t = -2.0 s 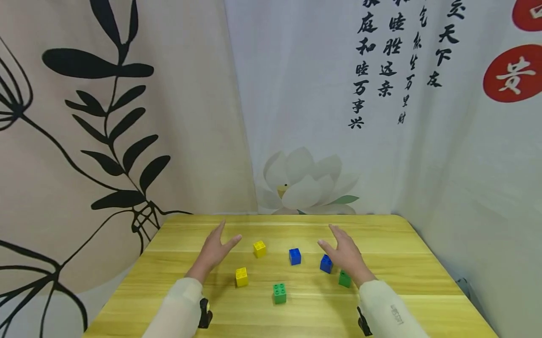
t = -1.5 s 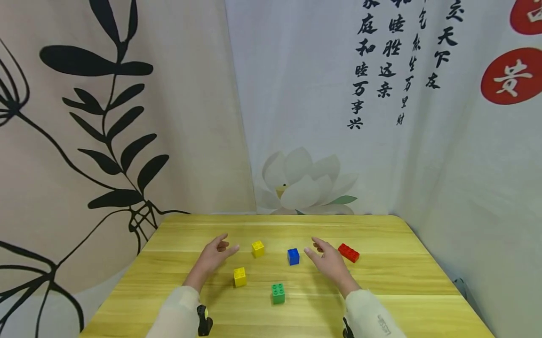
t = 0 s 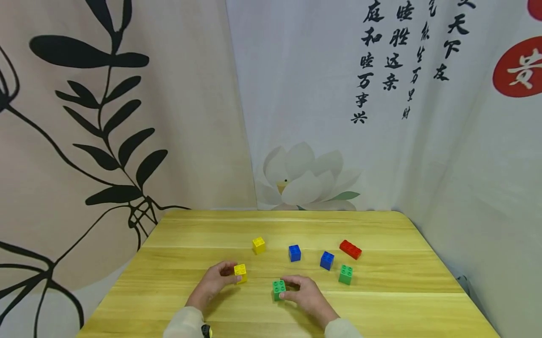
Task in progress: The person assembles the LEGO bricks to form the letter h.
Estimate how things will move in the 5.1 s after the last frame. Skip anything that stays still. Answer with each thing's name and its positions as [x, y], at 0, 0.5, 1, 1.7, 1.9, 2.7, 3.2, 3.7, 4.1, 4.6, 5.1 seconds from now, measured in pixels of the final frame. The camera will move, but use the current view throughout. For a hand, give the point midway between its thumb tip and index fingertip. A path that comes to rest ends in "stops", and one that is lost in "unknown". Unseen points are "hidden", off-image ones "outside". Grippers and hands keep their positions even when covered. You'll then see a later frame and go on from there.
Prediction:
yellow square brick: [240, 273] [241, 273] [241, 273] [251, 264] [258, 263] [280, 269] [288, 277] stops
green square brick: [279, 290] [286, 290] [291, 290] [289, 289] [289, 289] [289, 290] [289, 293] stops
left hand: [234, 270] [235, 271] [235, 271] [245, 262] [252, 261] [275, 268] [282, 274] stops
right hand: [274, 287] [281, 287] stops

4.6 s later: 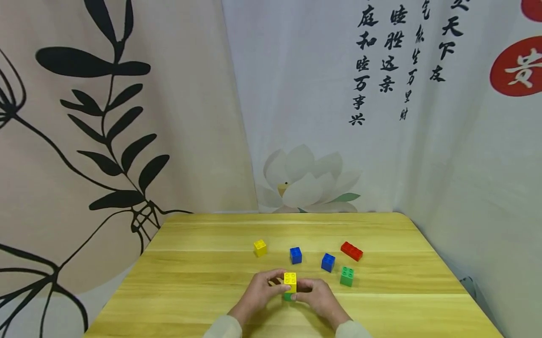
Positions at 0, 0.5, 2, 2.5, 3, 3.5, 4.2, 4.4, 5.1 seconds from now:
yellow square brick: [290, 282] [291, 281] [281, 278] [270, 276] [256, 274] stops
green square brick: [289, 297] [289, 296] [282, 293] [270, 291] [257, 288] stops
left hand: [286, 280] [285, 279] [277, 276] [264, 273] [250, 270] [251, 259] [276, 242] [285, 241] [310, 253]
right hand: [285, 290] [285, 290] [287, 285] [295, 280] [302, 277] [306, 274] [320, 258] [327, 253] [346, 262]

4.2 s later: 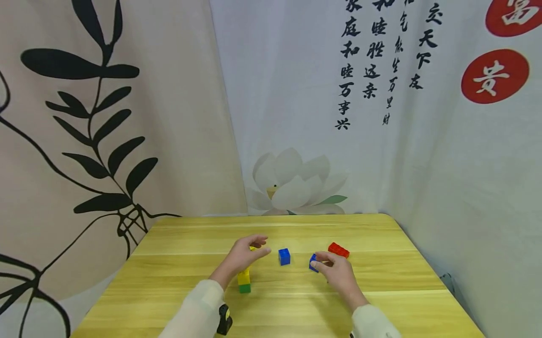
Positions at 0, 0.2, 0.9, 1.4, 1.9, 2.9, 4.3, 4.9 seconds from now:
blue square brick: [314, 263] [314, 263] [314, 263] [314, 263] [315, 261] [312, 275] [307, 282] [308, 283]
green square brick: [333, 275] [333, 275] [333, 275] [333, 275] [333, 274] [330, 273] [309, 267] [307, 269]
left hand: [264, 243] [273, 242] [298, 253] [305, 257] [312, 258] [305, 274] [300, 279] [301, 279]
right hand: [308, 258] [314, 253] [332, 262] [333, 269] [330, 272] [327, 270] [305, 266] [303, 269]

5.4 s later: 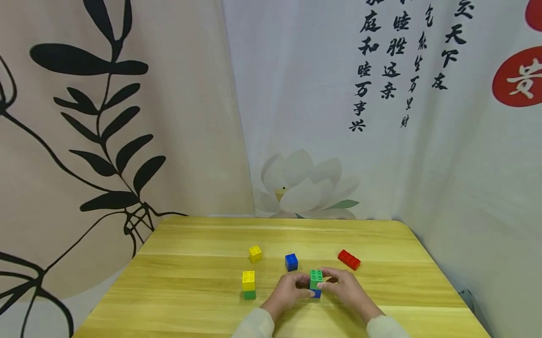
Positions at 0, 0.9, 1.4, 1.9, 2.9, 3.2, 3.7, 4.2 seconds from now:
left hand: [309, 287] [307, 285] [308, 281] [307, 277] [306, 267] [303, 258] [287, 246] [265, 243]
right hand: [312, 277] [311, 277] [311, 277] [311, 278] [312, 279] [317, 280] [338, 268] [353, 255]

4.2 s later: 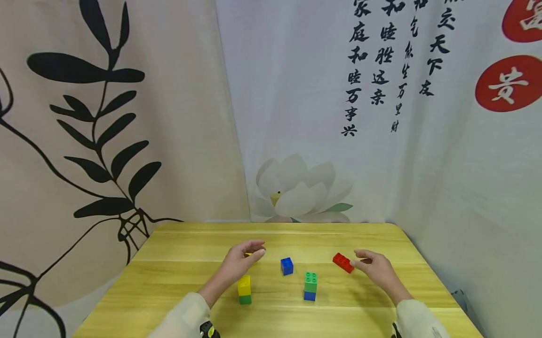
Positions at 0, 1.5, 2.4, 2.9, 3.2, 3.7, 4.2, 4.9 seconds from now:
yellow square brick: [244, 285] [244, 285] [244, 285] [244, 284] [243, 284] [245, 283] [256, 282] [272, 278]
green square brick: [245, 300] [245, 300] [245, 300] [244, 299] [245, 299] [246, 298] [255, 297] [272, 293]
long red brick: [343, 263] [343, 263] [341, 261] [342, 262] [343, 260] [333, 256] [321, 252] [311, 253]
left hand: [260, 246] [221, 267] [233, 280] [235, 282] [236, 281] [240, 279] [250, 278] [266, 277]
right hand: [347, 257] [346, 260] [344, 263] [344, 264] [344, 263] [334, 258] [323, 254] [313, 253]

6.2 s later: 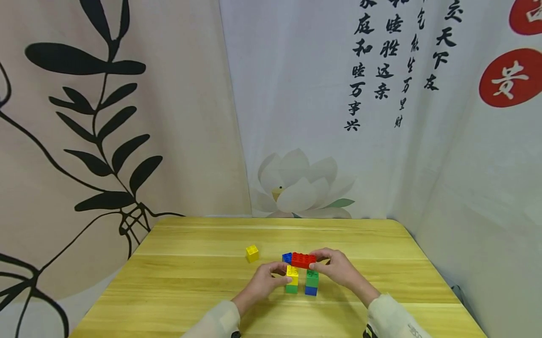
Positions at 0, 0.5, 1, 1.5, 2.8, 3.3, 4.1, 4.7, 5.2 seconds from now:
right hand: [303, 260] [301, 264] [299, 266] [298, 266] [299, 267] [300, 267] [305, 276] [301, 268] [302, 268]

